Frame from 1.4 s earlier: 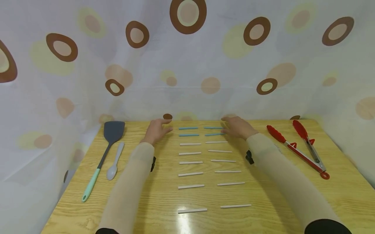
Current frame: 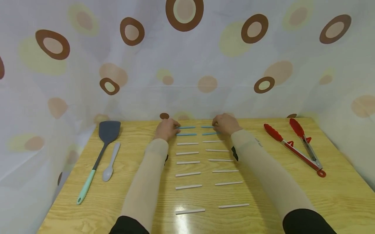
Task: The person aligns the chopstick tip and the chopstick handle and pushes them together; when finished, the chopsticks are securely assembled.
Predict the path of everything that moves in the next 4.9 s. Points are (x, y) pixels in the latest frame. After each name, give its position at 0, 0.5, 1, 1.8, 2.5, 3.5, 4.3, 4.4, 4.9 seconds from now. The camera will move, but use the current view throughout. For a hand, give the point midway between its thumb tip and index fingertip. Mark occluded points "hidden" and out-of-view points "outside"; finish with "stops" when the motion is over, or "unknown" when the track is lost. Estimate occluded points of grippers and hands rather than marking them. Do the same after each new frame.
blue chopstick handle: (186, 127) (185, 128) (187, 121) (183, 125) (187, 126) (189, 130) (186, 133) (185, 134) (185, 136)
blue chopstick tip: (211, 127) (210, 128) (213, 121) (219, 122) (216, 124) (214, 129) (210, 132) stops
left hand: (186, 128) (185, 128) (185, 122) (182, 125) (186, 127) (189, 129) (192, 133) (192, 133) (191, 137)
right hand: (216, 127) (216, 126) (222, 123) (224, 123) (222, 127) (221, 130) (215, 134) stops

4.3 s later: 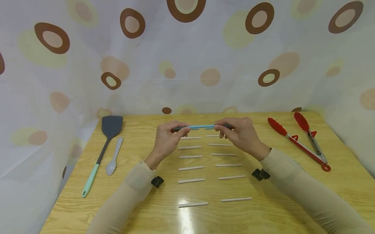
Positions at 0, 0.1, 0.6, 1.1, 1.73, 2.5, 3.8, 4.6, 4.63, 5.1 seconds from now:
blue chopstick handle: (188, 127) (188, 128) (188, 130) (188, 137) (176, 135) (150, 147) (146, 152) (146, 147) (146, 146) (147, 143)
blue chopstick tip: (213, 126) (213, 126) (211, 128) (205, 129) (184, 120) (156, 131) (148, 135) stops
left hand: (195, 127) (195, 128) (194, 132) (193, 140) (181, 141) (158, 145) (153, 149) (178, 133) (179, 132) (191, 125)
right hand: (218, 128) (218, 128) (215, 129) (211, 130) (212, 122) (218, 125) stops

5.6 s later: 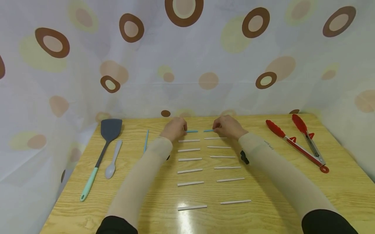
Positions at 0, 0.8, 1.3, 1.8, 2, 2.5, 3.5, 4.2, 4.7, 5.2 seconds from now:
blue chopstick handle: (189, 131) (188, 128) (184, 119) (186, 116) (189, 117) (189, 118) (189, 124) (189, 123) (189, 121) (186, 129)
blue chopstick tip: (212, 131) (214, 127) (217, 118) (216, 115) (215, 116) (213, 117) (213, 123) (212, 121) (212, 119) (207, 123)
left hand: (191, 132) (189, 128) (188, 118) (190, 117) (192, 117) (192, 119) (193, 124) (194, 123) (194, 122) (192, 131)
right hand: (217, 130) (219, 127) (222, 118) (219, 117) (219, 117) (217, 119) (217, 124) (216, 122) (216, 121) (212, 123)

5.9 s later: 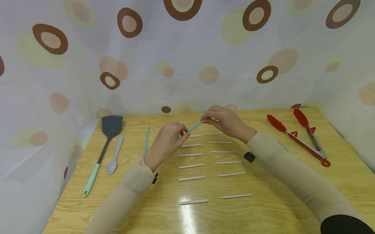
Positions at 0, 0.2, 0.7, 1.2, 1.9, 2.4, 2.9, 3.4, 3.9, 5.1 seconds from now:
blue chopstick handle: (189, 131) (189, 132) (178, 132) (160, 150) (155, 151) (152, 152) (152, 152) (152, 148) (152, 143) (152, 143)
blue chopstick tip: (202, 122) (202, 122) (187, 117) (164, 132) (157, 134) (154, 134) stops
white chopstick handle: (193, 136) (193, 136) (193, 136) (193, 136) (193, 136) (193, 136) (193, 136) (193, 136) (193, 136) (186, 125)
white chopstick tip: (216, 133) (216, 133) (216, 133) (216, 133) (216, 133) (216, 133) (216, 133) (216, 133) (216, 130) (219, 124)
left hand: (193, 134) (193, 135) (182, 137) (165, 147) (161, 149) (160, 149) (159, 149) (171, 142) (192, 135) (189, 126)
right hand: (207, 122) (206, 122) (213, 116) (222, 128) (222, 132) (223, 133) (223, 132) (223, 132) (224, 130) (224, 125)

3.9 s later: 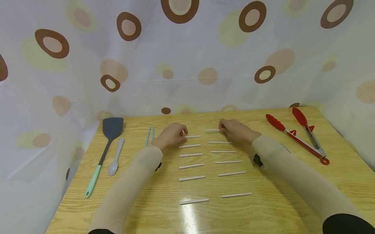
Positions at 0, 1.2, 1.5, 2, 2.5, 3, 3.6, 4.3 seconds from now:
white chopstick handle: (191, 136) (185, 125) (186, 123) (191, 123) stops
white chopstick tip: (216, 129) (218, 124) stops
left hand: (192, 135) (189, 127) (190, 124) (194, 125) (194, 126) stops

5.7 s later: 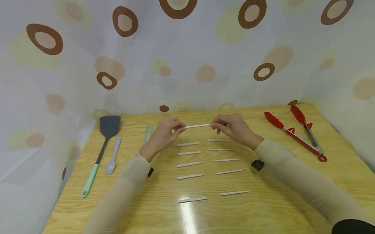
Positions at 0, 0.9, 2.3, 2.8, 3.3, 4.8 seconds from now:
white chopstick handle: (186, 127) (181, 136) (157, 149) (158, 149) (158, 149) (158, 141)
white chopstick tip: (209, 125) (195, 122) (160, 133) stops
left hand: (191, 129) (184, 141) (165, 148) (165, 149) (165, 150) (188, 143)
right hand: (215, 127) (212, 124) (222, 138) (223, 139) (224, 139) (223, 132)

